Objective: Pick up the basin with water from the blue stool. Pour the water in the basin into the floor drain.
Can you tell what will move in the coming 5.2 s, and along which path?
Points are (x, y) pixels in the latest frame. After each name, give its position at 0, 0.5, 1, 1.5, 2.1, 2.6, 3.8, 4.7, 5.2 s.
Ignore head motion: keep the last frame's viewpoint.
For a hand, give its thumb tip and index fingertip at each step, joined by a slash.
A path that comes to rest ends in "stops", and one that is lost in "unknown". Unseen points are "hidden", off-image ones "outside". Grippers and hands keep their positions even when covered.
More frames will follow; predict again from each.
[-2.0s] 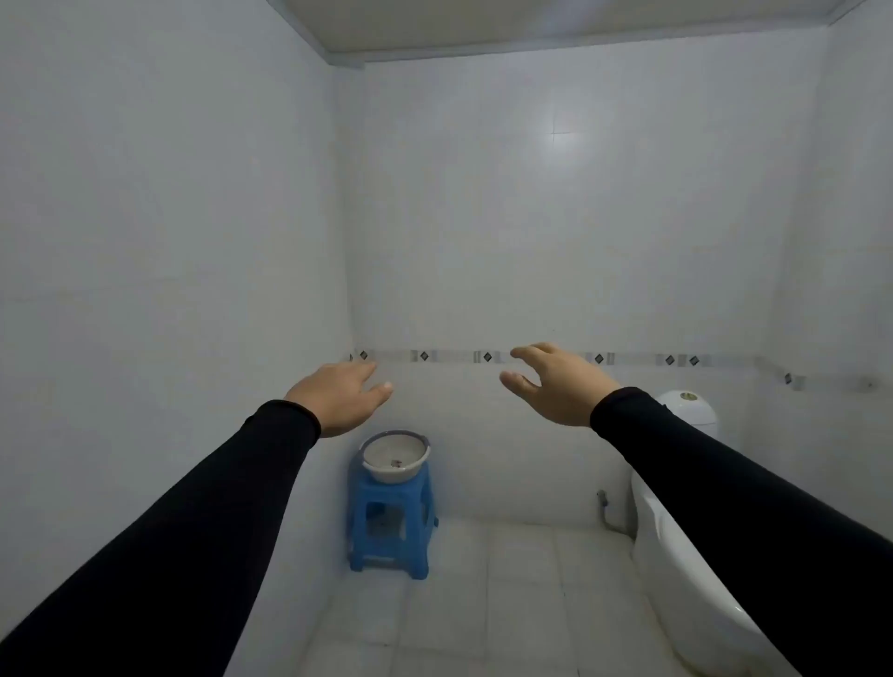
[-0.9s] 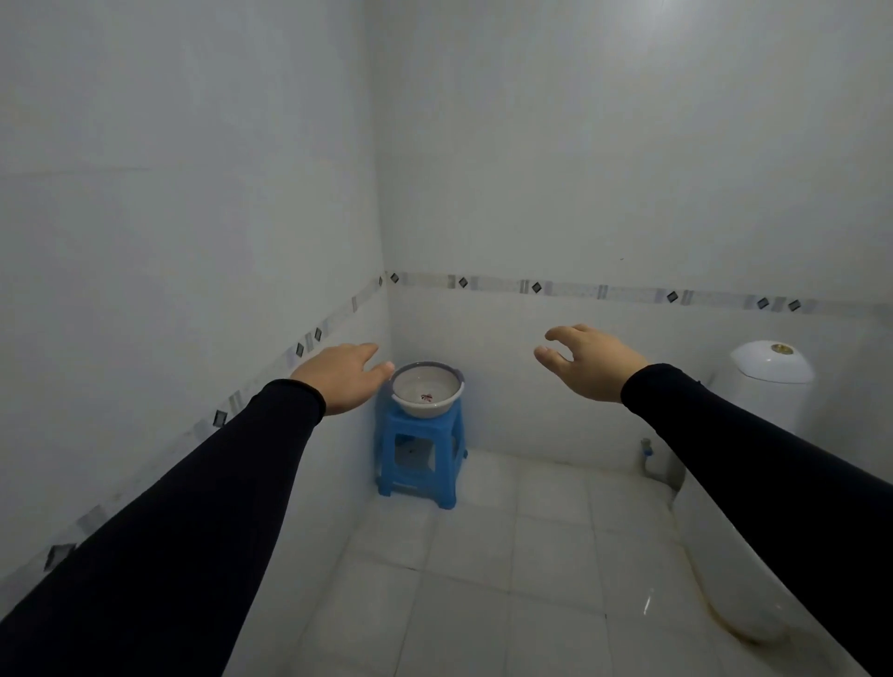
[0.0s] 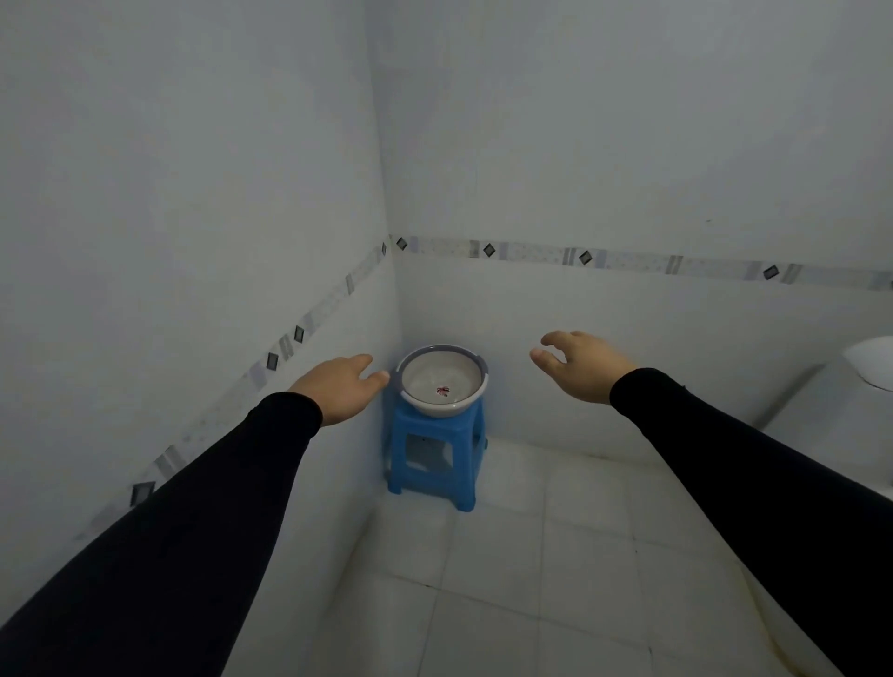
white plastic basin with purple rim: (442, 381) (442, 381) (442, 381) (442, 381) (442, 381) (442, 381) (460, 331) (546, 289) (653, 327)
left hand: (384, 370)/(366, 354) (414, 326)/(396, 321) (399, 306)/(392, 316) (400, 305)/(394, 316) (410, 322)/(403, 333) (400, 362)/(394, 373) (415, 315)/(411, 325) (507, 245)/(501, 259) (622, 262)/(603, 270)
right hand: (533, 348)/(547, 338) (530, 312)/(539, 309) (494, 295)/(505, 299) (481, 290)/(490, 297) (484, 301)/(490, 310) (476, 344)/(484, 350) (503, 308)/(509, 324) (622, 278)/(623, 303) (780, 339)/(751, 363)

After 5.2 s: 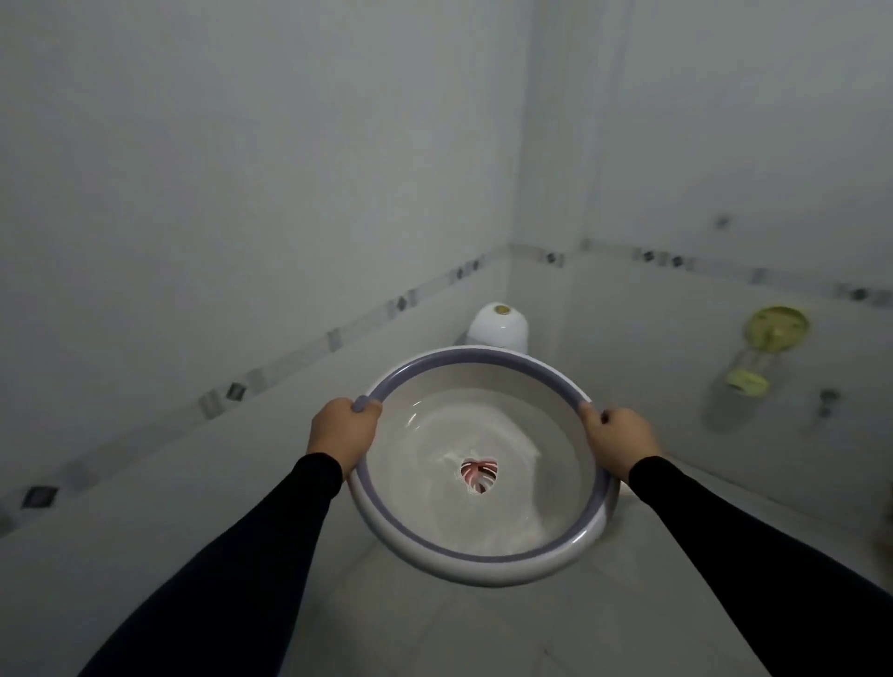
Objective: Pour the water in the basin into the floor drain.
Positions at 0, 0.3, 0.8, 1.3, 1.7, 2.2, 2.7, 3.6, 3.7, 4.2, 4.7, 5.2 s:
white plastic basin with purple rim: (481, 465) (663, 497) outside outside outside outside outside outside outside (808, 501) (783, 554) (781, 570)
left hand: (368, 404)/(359, 432) (540, 409)/(533, 437) (885, 475)/(871, 503) outside outside outside outside (858, 418)/(865, 427) (836, 429)/(837, 440) (758, 494)/(752, 499) (739, 544)/(733, 551) (737, 568)/(737, 570)
right hand: (588, 401)/(597, 441) (807, 447)/(826, 497) outside outside outside outside outside outside outside (841, 479)/(850, 490) (814, 527)/(817, 537) (807, 543)/(813, 553)

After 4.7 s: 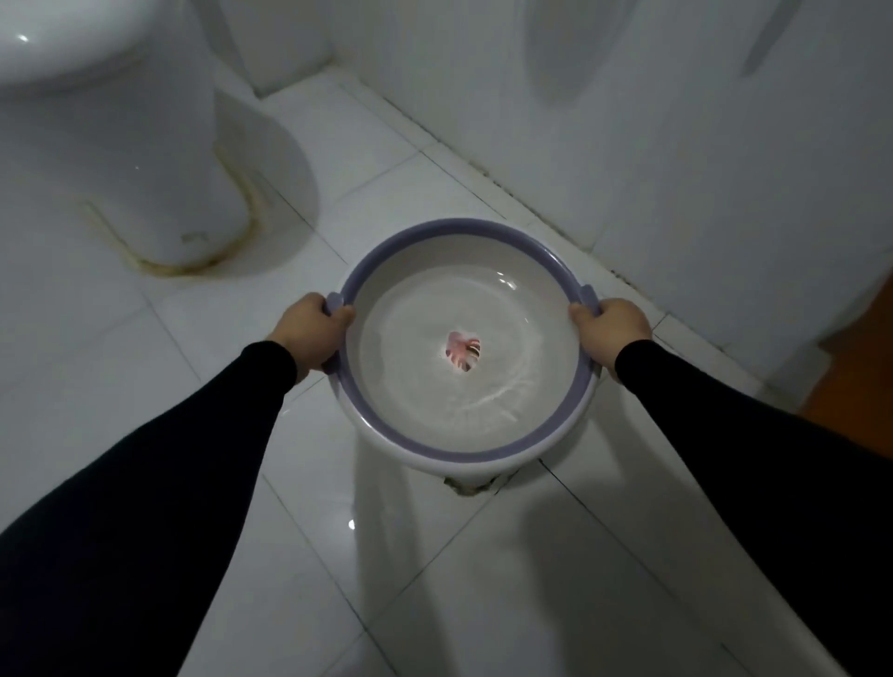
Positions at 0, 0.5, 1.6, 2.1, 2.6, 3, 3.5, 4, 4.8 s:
white plastic basin with purple rim: (463, 346) (463, 380) (483, 354) (482, 351) stops
left hand: (348, 304)/(338, 318) (353, 357)/(353, 360) (377, 331)/(381, 329) stops
right hand: (577, 302)/(582, 328) (561, 338)/(570, 363) (582, 326)/(590, 341) (580, 324)/(589, 340) (585, 323)/(594, 338) stops

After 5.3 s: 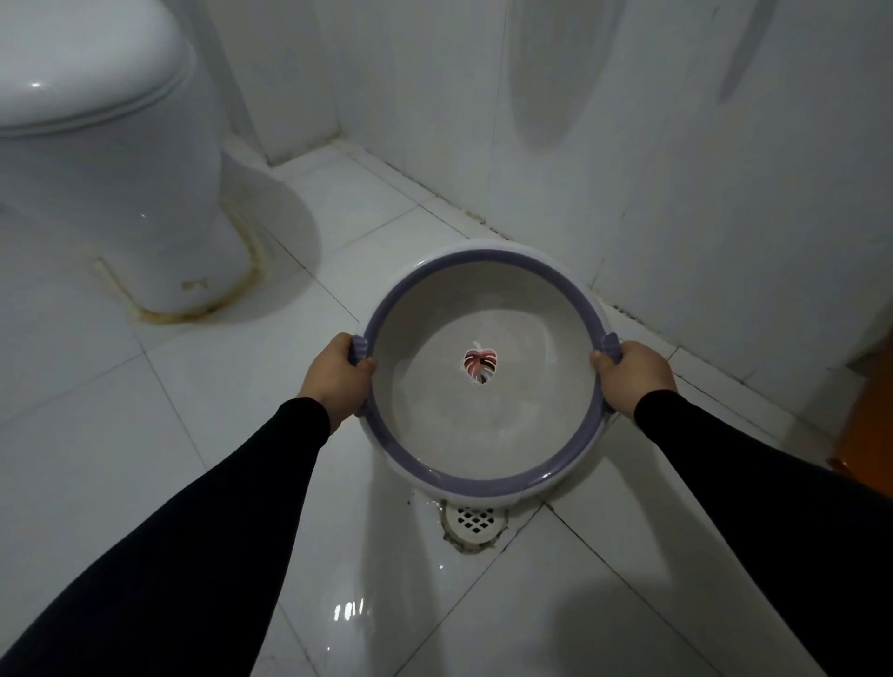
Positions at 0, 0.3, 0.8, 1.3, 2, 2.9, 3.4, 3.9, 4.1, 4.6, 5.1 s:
left hand: (365, 355)/(368, 354) (366, 354)/(369, 353) (366, 354)/(367, 352) (367, 355)/(368, 353) (367, 361)/(366, 358) (368, 367)/(364, 366) (367, 370)/(358, 372) (365, 371)/(357, 372) (364, 373)/(356, 373) (363, 379)/(354, 377) (361, 387)/(350, 385)
right hand: (598, 349)/(610, 365) (599, 346)/(611, 365) (600, 348)/(613, 364) (601, 349)/(614, 366) (602, 356)/(618, 369) (601, 368)/(616, 381) (604, 371)/(617, 385) (603, 373)/(616, 387) (603, 375)/(616, 389) (604, 376)/(615, 391) (600, 382)/(613, 392)

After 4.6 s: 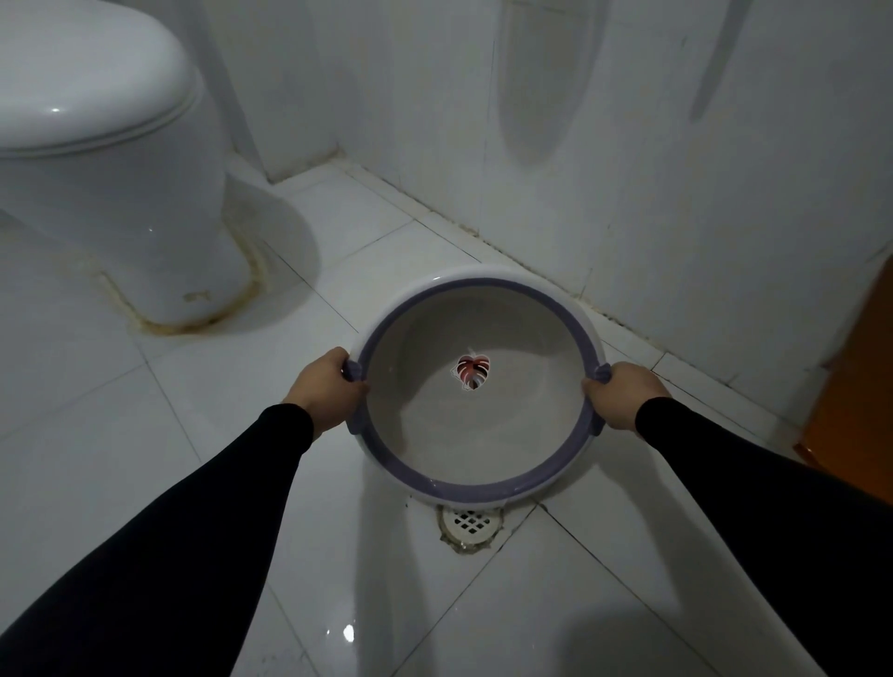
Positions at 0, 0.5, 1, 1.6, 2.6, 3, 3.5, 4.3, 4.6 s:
white plastic basin with purple rim: (476, 388) (475, 391) (474, 395) (477, 396) (479, 393) (478, 393) (478, 397) (482, 402) (484, 405)
left hand: (361, 383)/(353, 381) (359, 391)/(349, 388) (353, 392)/(342, 390) (357, 400)/(341, 396) (361, 400)/(337, 398) (361, 405)/(336, 401) (357, 413)/(344, 405) (357, 421)/(354, 408) (360, 422)/(359, 408)
right hand: (592, 378)/(602, 392) (588, 384)/(601, 394) (587, 394)/(601, 408) (593, 402)/(607, 414) (596, 397)/(610, 410) (595, 399)/(610, 410) (598, 411)/(610, 419) (600, 426)/(606, 426) (602, 431)/(606, 431)

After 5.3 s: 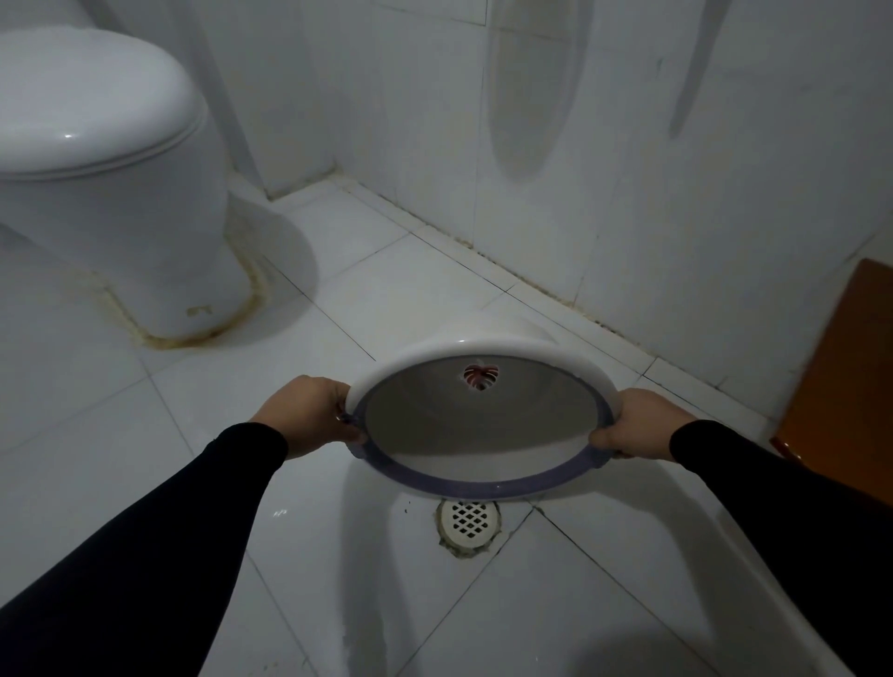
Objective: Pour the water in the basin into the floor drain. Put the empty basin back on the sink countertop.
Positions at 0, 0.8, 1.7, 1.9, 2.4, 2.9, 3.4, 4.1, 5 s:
white plastic basin with purple rim: (483, 412) (481, 414) (482, 411) (480, 402) (481, 412) (470, 388) (429, 253) hidden hidden
left hand: (363, 439)/(357, 424) (363, 441)/(359, 423) (360, 432)/(355, 416) (359, 413)/(341, 410) (368, 364)/(367, 365) (364, 346)/(365, 354) (280, 209)/(279, 202) unknown
right hand: (595, 444)/(605, 444) (594, 448)/(603, 448) (600, 435)/(606, 439) (593, 411)/(601, 408) (588, 348)/(601, 390) (565, 340)/(560, 350) (559, 188)/(551, 204) unknown

